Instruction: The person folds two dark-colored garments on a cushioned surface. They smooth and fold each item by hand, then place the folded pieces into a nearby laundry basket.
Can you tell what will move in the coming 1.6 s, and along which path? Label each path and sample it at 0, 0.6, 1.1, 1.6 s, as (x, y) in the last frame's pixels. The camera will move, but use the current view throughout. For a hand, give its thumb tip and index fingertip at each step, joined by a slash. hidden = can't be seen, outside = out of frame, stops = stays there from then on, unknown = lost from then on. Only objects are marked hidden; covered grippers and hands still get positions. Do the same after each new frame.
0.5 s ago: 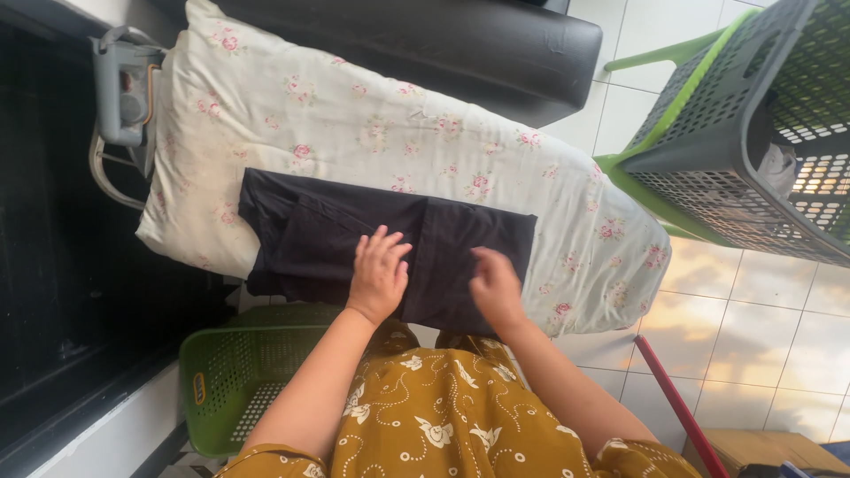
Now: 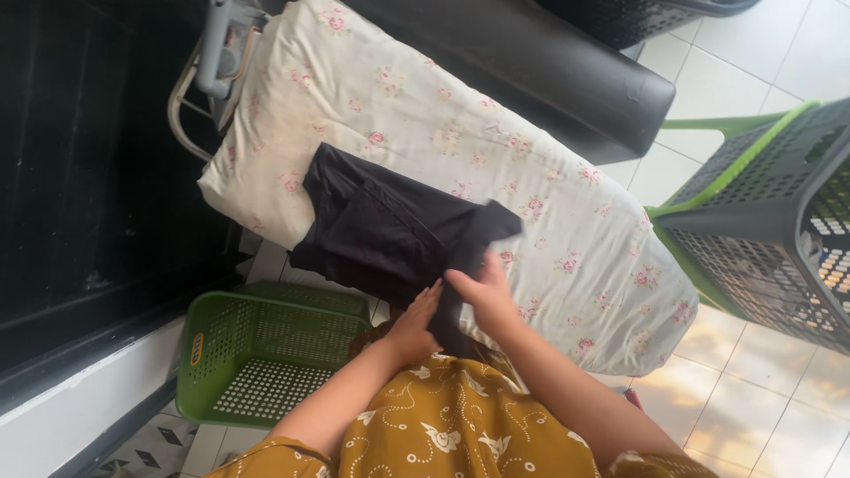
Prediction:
dark navy garment: (398, 239) (378, 237) (659, 268) outside
left hand: (446, 341)/(440, 282) (404, 305)/(412, 298) (524, 321)/(523, 311) (612, 281)/(613, 266)
right hand: (450, 274)/(465, 246) (435, 246)/(433, 241) (700, 282)/(709, 263) outside

